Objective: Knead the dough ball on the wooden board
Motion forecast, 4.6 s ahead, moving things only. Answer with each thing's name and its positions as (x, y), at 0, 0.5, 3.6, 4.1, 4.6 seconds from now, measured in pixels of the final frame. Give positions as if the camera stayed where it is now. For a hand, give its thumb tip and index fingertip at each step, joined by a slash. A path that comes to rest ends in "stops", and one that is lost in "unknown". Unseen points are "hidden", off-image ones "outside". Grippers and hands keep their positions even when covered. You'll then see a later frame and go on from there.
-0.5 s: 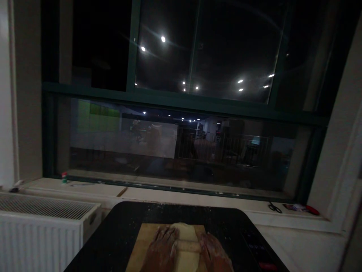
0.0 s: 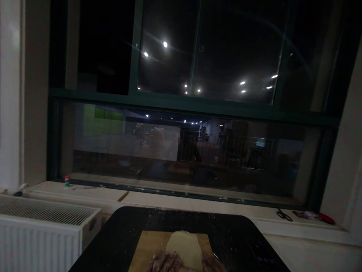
wooden rolling pin: (190, 250) (189, 244) (192, 241) (193, 253) outside
pale dough: (186, 256) (183, 253) (191, 244) (192, 251) (193, 267)
wooden board: (173, 255) (173, 255) (184, 250) (182, 254) (179, 270)

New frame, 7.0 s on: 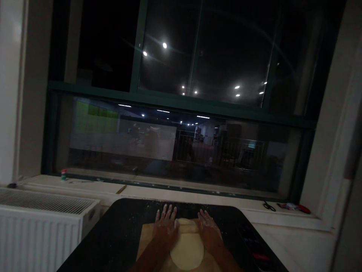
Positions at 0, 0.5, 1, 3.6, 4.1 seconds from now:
wooden rolling pin: (188, 229) (190, 254) (187, 229) (190, 228) (192, 236)
pale dough: (187, 246) (186, 249) (186, 242) (187, 238) (191, 242)
left hand: (174, 223)/(176, 210) (172, 271)/(178, 252) (174, 220)/(176, 210) (178, 217)/(182, 212) (180, 236)/(184, 222)
right hand: (201, 225)/(197, 216) (208, 262)/(202, 245) (195, 218)/(191, 212) (198, 212)/(196, 213) (205, 230)/(201, 221)

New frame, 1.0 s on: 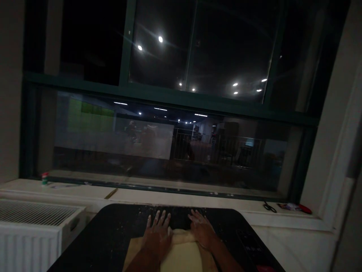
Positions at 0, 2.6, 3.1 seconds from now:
wooden rolling pin: (183, 238) (186, 236) (188, 248)
left hand: (168, 229)/(171, 216) (173, 225)/(177, 218) (174, 249)/(179, 231)
right hand: (192, 225)/(187, 218) (195, 218)/(193, 218) (202, 239)/(199, 229)

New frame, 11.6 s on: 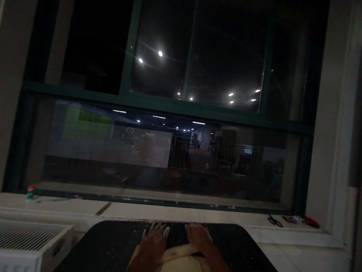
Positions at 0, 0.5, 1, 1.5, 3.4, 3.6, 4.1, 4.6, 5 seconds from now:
wooden rolling pin: (178, 252) outside outside outside outside outside outside outside outside
pale dough: (180, 264) outside outside outside outside outside stops
left hand: (163, 244)/(169, 230) outside/(168, 269) outside/(173, 263) (171, 256)/(175, 237) outside outside outside outside outside
right hand: (189, 225)/(188, 229) outside outside/(198, 264) (206, 259)/(202, 245) outside outside/(202, 267) outside (202, 271)/(195, 249) outside/(198, 259)

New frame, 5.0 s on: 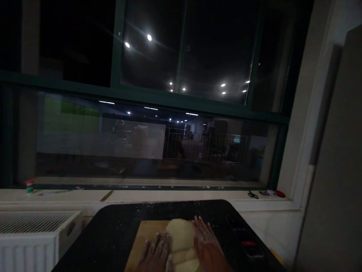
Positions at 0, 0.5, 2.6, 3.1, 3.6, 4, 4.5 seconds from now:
wooden rolling pin: (184, 256) (183, 252) (182, 235) (188, 247) (184, 236) (187, 248) (187, 249)
left hand: (164, 253)/(170, 238) (166, 252)/(171, 238) (168, 235)/(171, 223) (172, 252)/(177, 238) (171, 237)/(175, 224) (173, 254)/(177, 238) unknown
right hand: (194, 239)/(192, 224) (191, 229)/(188, 218) (184, 212)/(180, 207) (197, 236)/(192, 222) (189, 218)/(186, 212) (202, 243)/(197, 228) (196, 232)/(190, 222)

